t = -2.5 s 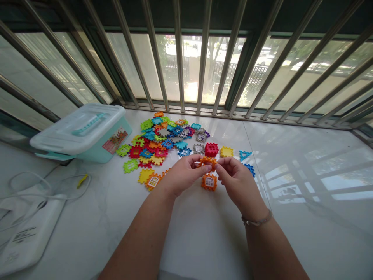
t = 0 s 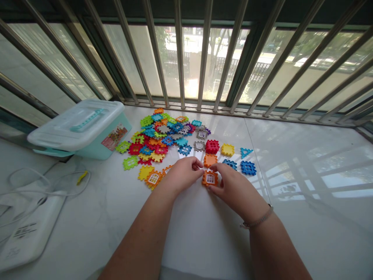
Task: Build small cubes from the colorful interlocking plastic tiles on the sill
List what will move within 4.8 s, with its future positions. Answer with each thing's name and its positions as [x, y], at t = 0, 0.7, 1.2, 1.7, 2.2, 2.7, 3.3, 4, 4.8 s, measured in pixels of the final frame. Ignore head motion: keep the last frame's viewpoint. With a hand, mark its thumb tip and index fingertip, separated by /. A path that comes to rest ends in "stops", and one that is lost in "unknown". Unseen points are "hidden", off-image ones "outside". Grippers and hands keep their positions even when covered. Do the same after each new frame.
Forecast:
orange tile with white window: [167, 170] [171, 171] [179, 159] [181, 157] [182, 158] [184, 157] [202, 155] [210, 163] [216, 164]
yellow square tile: [145, 173] hidden hidden hidden hidden hidden hidden hidden [191, 161]
left hand: [203, 172]/[202, 170] [171, 183]/[160, 166] [179, 165]/[170, 158] [183, 161]/[173, 155] [185, 162]/[176, 155] [185, 162]/[178, 155] [207, 162]/[194, 155] [212, 167]/[201, 165] [188, 168]/[184, 166]
right hand: [212, 184]/[209, 173] [210, 174]/[213, 167] [210, 174]/[211, 170] [208, 175]/[210, 172] [207, 174]/[209, 172] [207, 175]/[209, 172] [208, 167]/[211, 159] [215, 163]/[212, 163] [221, 159]/[219, 159]

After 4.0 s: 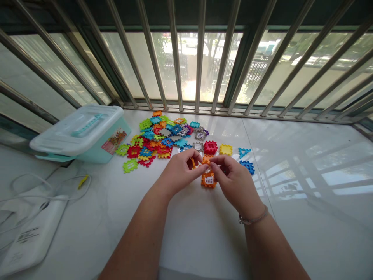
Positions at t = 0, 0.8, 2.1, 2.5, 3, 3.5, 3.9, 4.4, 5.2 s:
orange tile with white window: [206, 164] [212, 164] [211, 170] [208, 166] [208, 162] [208, 166] [208, 176] [208, 178] [207, 179]
left hand: [209, 167]/[199, 166] [187, 170]/[183, 168] [210, 168]/[208, 169] [208, 164]/[203, 166] [209, 164]/[203, 158] [206, 163]/[203, 159] [200, 162]/[199, 163] [200, 174]/[202, 173] [194, 170]/[193, 164]
right hand: [212, 164]/[210, 164] [218, 160]/[216, 160] [212, 163]/[216, 158] [211, 163]/[214, 157] [207, 167]/[210, 156] [206, 173]/[205, 158] [207, 183]/[205, 172] [209, 185]/[206, 173] [208, 187]/[206, 171]

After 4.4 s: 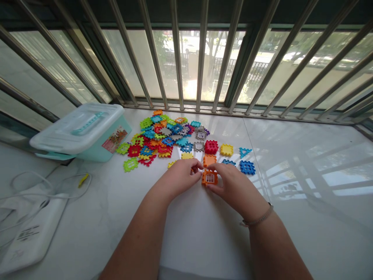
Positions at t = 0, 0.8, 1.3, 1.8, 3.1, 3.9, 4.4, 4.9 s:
orange tile with white window: hidden [191, 164] [192, 165] [194, 166] [208, 164] [207, 168] [208, 169] [209, 174]
left hand: [200, 174]/[203, 173] [194, 169]/[194, 163] [192, 171]/[189, 163] [194, 170]/[190, 168] [208, 167]/[199, 171] [209, 169]/[201, 175] [209, 170]/[203, 174] [206, 168]/[203, 169]
right hand: [210, 184]/[207, 173] [209, 186]/[207, 170] [207, 185]/[207, 170] [207, 184]/[207, 172] [208, 174]/[207, 160] [209, 175]/[207, 160] [208, 177]/[206, 162] [208, 180]/[208, 167]

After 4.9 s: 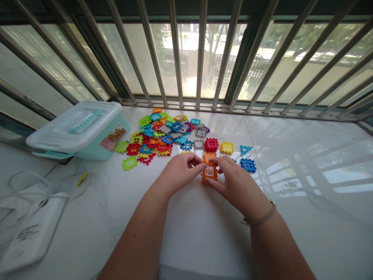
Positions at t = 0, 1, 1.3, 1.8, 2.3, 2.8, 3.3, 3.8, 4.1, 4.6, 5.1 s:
yellow square tile: [186, 153] [186, 153] [186, 153] [186, 153] [186, 153] [186, 153] [190, 158] [184, 158] [183, 159] [182, 160] [179, 162]
left hand: [206, 167]/[203, 167] [200, 174]/[203, 174] [200, 174]/[203, 175] [197, 170]/[200, 171] [175, 150]/[173, 147] [185, 154]/[181, 147] [191, 164]/[190, 161] [189, 160]/[186, 150] [187, 165]/[183, 159] [183, 162]/[183, 157] [183, 167]/[176, 158]
right hand: [209, 179]/[208, 165] [209, 184]/[209, 174] [210, 184]/[210, 175] [209, 185]/[208, 171] [206, 171]/[210, 168] [208, 165]/[210, 169] stops

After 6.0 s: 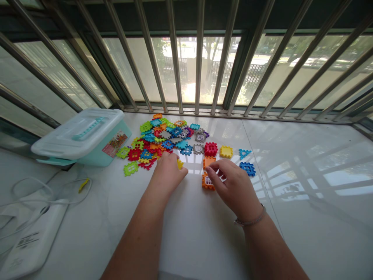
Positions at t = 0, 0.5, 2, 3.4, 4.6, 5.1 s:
yellow square tile: [180, 164] [186, 153] [210, 158] [230, 149] [226, 150] [227, 150]
left hand: [183, 168]/[178, 159] [191, 160]/[187, 148] [210, 167]/[208, 150] [196, 158]/[196, 153] [180, 162]/[177, 161] [177, 175]/[165, 164]
right hand: [208, 169]/[210, 174] [209, 166]/[211, 167] [226, 159]/[226, 156] [232, 155]/[238, 149] [229, 155]/[233, 148] [228, 155]/[233, 147]

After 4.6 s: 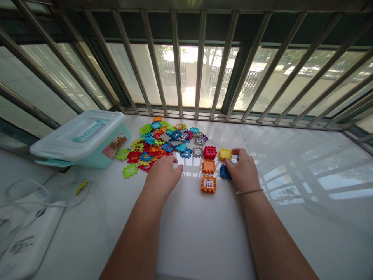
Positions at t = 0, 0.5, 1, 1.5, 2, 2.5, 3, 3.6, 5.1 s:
yellow square tile: [158, 185] [158, 185] [172, 184] [186, 169] [200, 167] [209, 160] [199, 165] [198, 161] [226, 154]
left hand: [180, 165]/[176, 164] [176, 177]/[165, 167] [171, 191]/[171, 179] [196, 166]/[190, 163] [206, 163]/[198, 157] [201, 159]/[199, 157] [205, 161]/[200, 160] [203, 159]/[195, 155] [194, 155]/[191, 156]
right hand: [227, 159]/[231, 152] [227, 159]/[232, 151] [230, 157]/[234, 152] [222, 161]/[222, 158] [197, 178]/[201, 167] [210, 167]/[217, 156] [206, 173]/[207, 160] [203, 170]/[206, 160] [227, 157]/[233, 149]

